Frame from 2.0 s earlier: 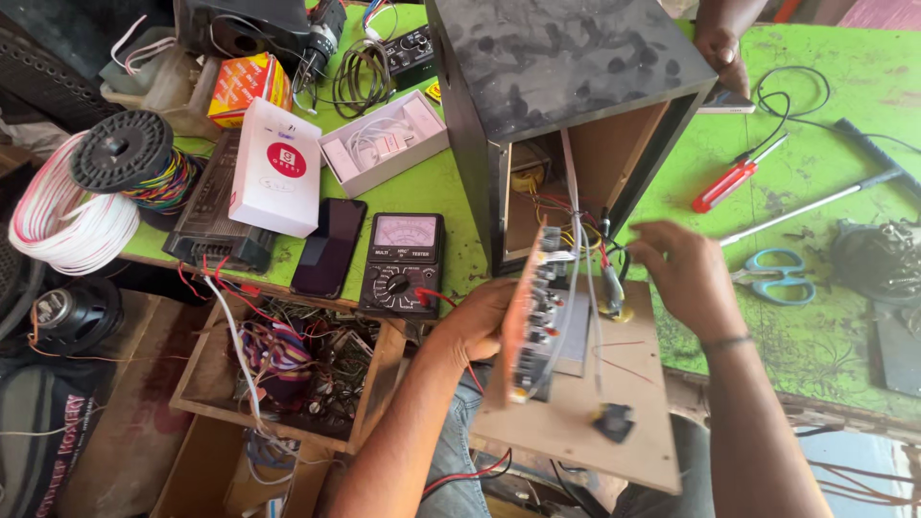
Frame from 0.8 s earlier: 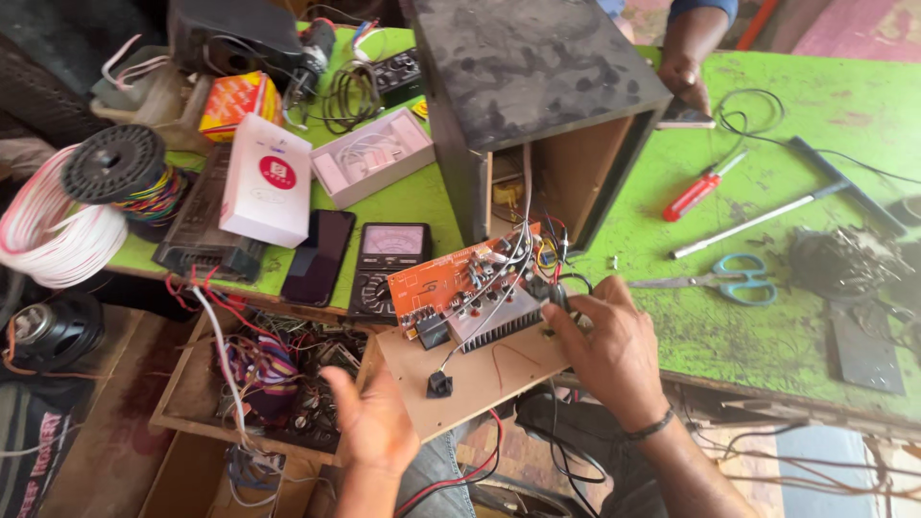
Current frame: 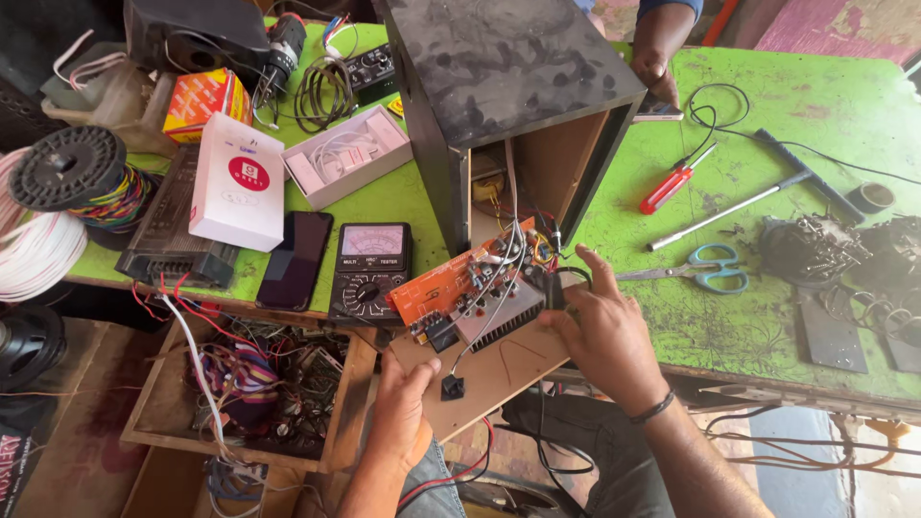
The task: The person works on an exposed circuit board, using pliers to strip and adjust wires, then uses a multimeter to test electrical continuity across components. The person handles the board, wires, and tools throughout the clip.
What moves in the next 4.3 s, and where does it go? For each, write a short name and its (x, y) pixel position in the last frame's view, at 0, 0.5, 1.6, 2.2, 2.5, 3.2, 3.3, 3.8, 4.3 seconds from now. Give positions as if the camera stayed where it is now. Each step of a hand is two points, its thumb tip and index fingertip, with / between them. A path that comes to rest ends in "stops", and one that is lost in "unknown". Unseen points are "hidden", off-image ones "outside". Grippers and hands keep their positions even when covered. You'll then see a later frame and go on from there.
wooden panel with orange circuit board: (482, 322) (487, 336) (512, 334) (525, 341) (536, 360) (534, 370) (529, 366) (522, 343) (513, 334)
blue-handled wire-stripping pliers: hidden hidden hidden hidden hidden hidden hidden (624, 428) (607, 404)
grey wooden tool drawer: hidden hidden hidden (572, 404) (578, 449) (564, 459) (557, 467) (547, 417) (547, 417)
left hand: (433, 368)/(417, 330) (435, 368)/(399, 348) (571, 315)/(571, 288) (589, 315)/(579, 281) (604, 333)/(593, 296) (583, 348)/(593, 310) (574, 358)/(589, 315) (561, 331)/(575, 292) (563, 332)/(566, 300)
right hand: (545, 319)/(565, 306) (552, 323)/(565, 310) (598, 320)/(586, 304) (598, 409)/(594, 376) (617, 469)/(602, 445) (586, 442)/(589, 412) (600, 443)/(605, 408) (602, 436)/(616, 392) (594, 419)/(592, 384)

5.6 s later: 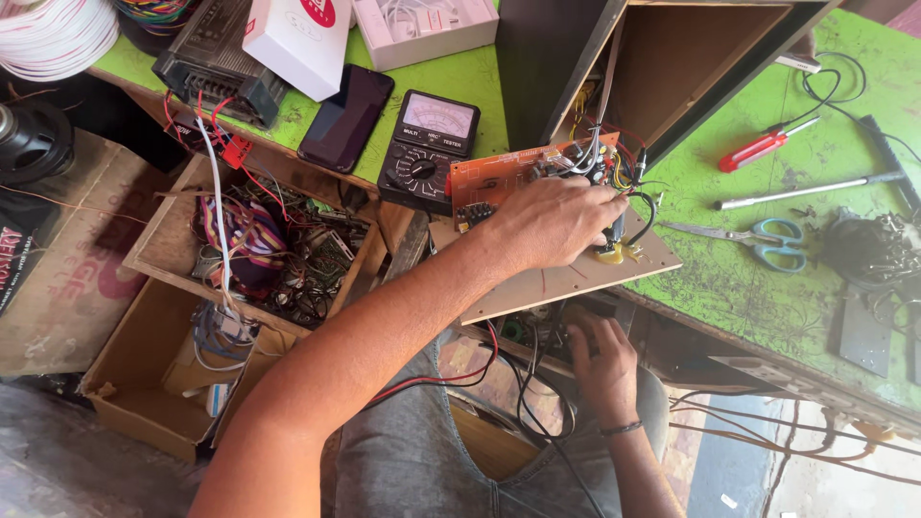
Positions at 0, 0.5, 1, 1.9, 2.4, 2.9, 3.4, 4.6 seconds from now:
wooden panel with orange circuit board: (547, 233) (554, 230) (559, 227) (553, 231) (536, 232) (500, 224) (493, 213) (486, 218)
blue-handled wire-stripping pliers: hidden hidden (607, 332) (693, 313) (656, 313) (603, 275) (590, 260) (575, 265)
left hand: (597, 241)/(620, 203) (599, 227)/(614, 208) (611, 234)/(624, 203) (623, 230)/(621, 216) (589, 235)/(596, 212) (568, 224)/(569, 206) (558, 219)/(559, 194) (548, 225)/(543, 210)
right hand: (576, 327)/(579, 316) (557, 330)/(554, 303) (604, 324)/(613, 303) (755, 322)/(652, 301) (684, 295)/(648, 305) (614, 279)/(605, 278) (587, 290)/(591, 276) (575, 259)/(572, 266)

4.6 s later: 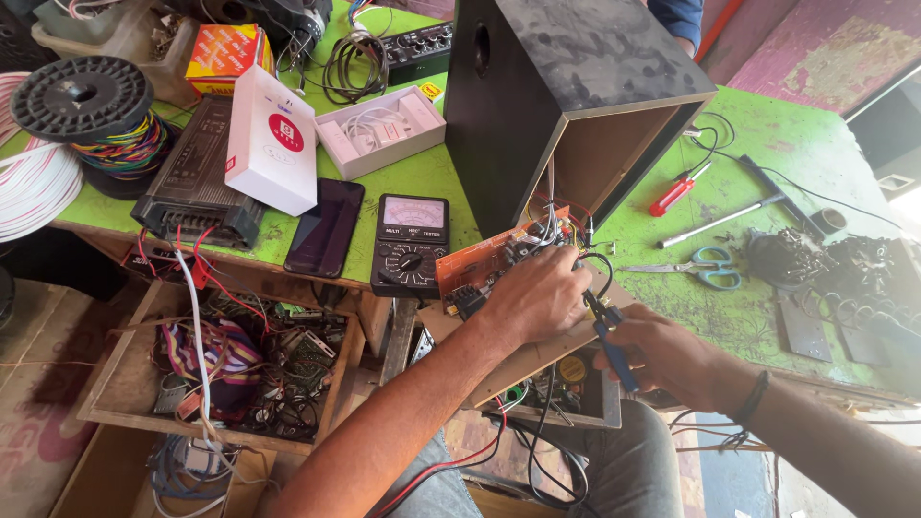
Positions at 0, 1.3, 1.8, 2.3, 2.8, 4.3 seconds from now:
left hand: (580, 303)/(570, 290) (591, 297)/(578, 299) (594, 300)/(579, 303) (594, 302)/(578, 304) stops
right hand: (610, 329)/(605, 335) (617, 316)/(609, 336) (637, 300)/(614, 328) (614, 329)/(613, 328) (629, 310)/(606, 339) (630, 299)/(612, 327)

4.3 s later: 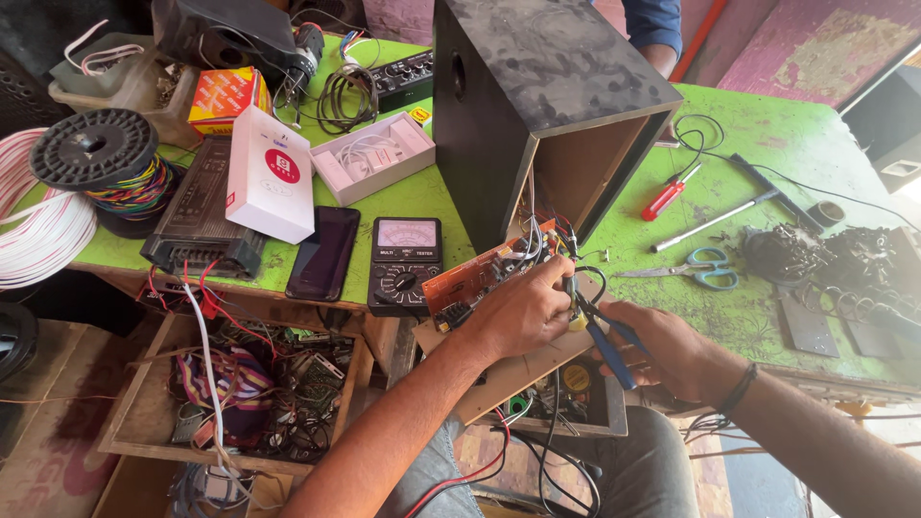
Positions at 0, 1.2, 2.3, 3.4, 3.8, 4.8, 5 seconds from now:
left hand: (567, 319)/(550, 319) (574, 310)/(573, 274) (570, 310)/(570, 270) (572, 315)/(572, 275) (566, 315)/(568, 274) (580, 319)/(576, 280) (576, 315)/(577, 277)
right hand: (609, 305)/(594, 334) (624, 324)/(601, 338) (606, 332)/(596, 335) (610, 310)/(603, 323) (607, 311)/(602, 324) (609, 320)/(602, 330) (602, 311)/(607, 337)

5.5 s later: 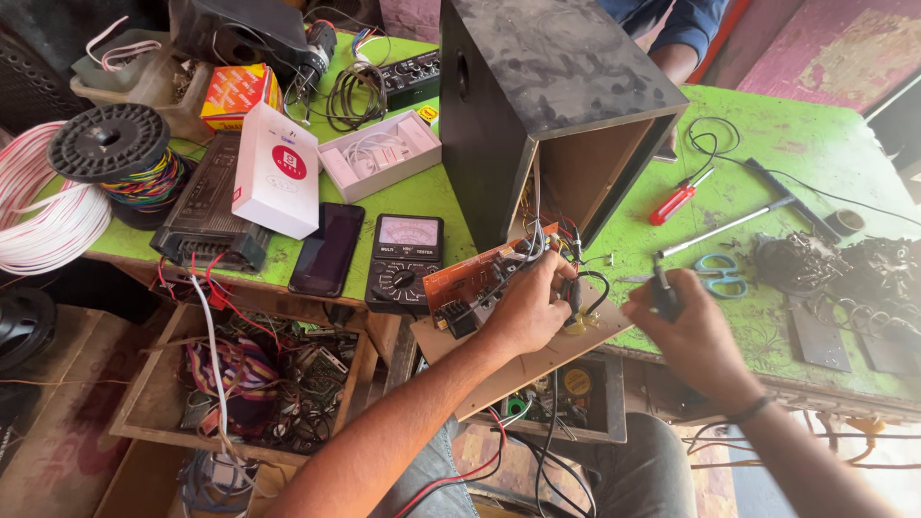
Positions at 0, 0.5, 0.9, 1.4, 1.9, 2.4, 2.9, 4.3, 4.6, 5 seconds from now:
wooden panel with orange circuit board: (511, 318) (529, 318) (531, 324) (530, 319) (534, 318) (547, 320) (540, 328) (548, 321) (541, 321) (540, 317)
blue-handled wire-stripping pliers: (663, 292) (625, 299) (626, 289) (636, 288) (637, 284) (665, 294) (632, 332) (629, 323) (634, 294) (627, 291)
left hand: (566, 302)/(568, 276) (584, 304)/(579, 276) (596, 305)/(580, 279) (578, 289)/(590, 277) (592, 287)/(581, 269) (605, 301)/(600, 274) (597, 306)/(604, 279) (603, 314)/(587, 296) (605, 316)/(601, 304) (580, 309)/(589, 303)
right hand: (621, 311)/(639, 299) (604, 311)/(631, 287) (599, 303)/(642, 277) (601, 300)/(641, 279) (608, 293)/(643, 277) (633, 290)/(663, 275) (620, 333)/(630, 310) (620, 346)/(610, 309) (614, 315)/(606, 301) (613, 315)/(596, 296)

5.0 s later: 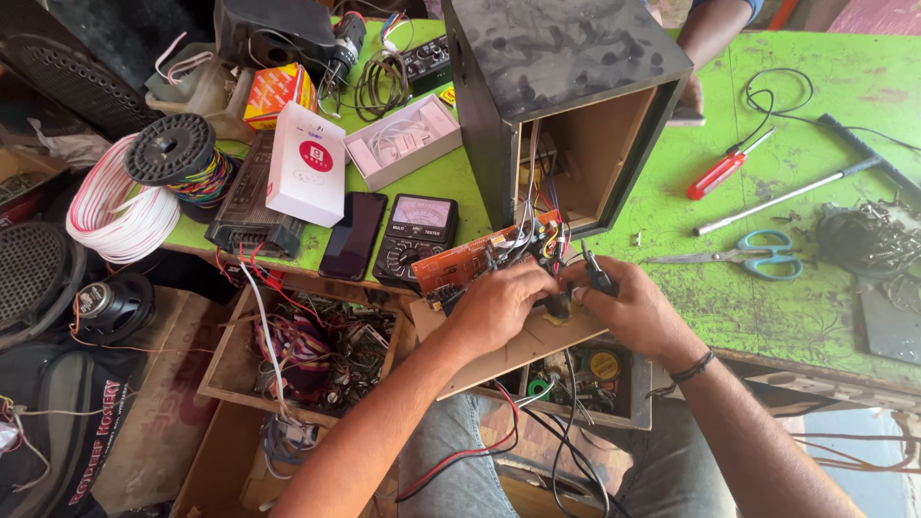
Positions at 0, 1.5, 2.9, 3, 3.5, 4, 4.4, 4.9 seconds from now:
wooden panel with orange circuit board: (505, 301) (500, 292) (492, 300) (490, 299) stops
blue-handled wire-stripping pliers: (597, 275) (565, 292) (578, 339) (573, 341) (554, 331) (548, 327) (556, 330) (559, 337)
left hand: (544, 293)/(553, 287) (532, 291)/(541, 270) (522, 284)/(534, 266) (522, 282)/(533, 263) (531, 279)/(530, 271) (518, 292)/(528, 276) (521, 292)/(536, 273) (512, 294)/(528, 272)
right hand: (579, 299)/(567, 279) (552, 299)/(567, 275) (574, 358)/(577, 316) (571, 359)/(575, 317) (553, 349)/(560, 314) (542, 342)/(555, 310) (546, 343)/(567, 343) (549, 349)/(565, 345)

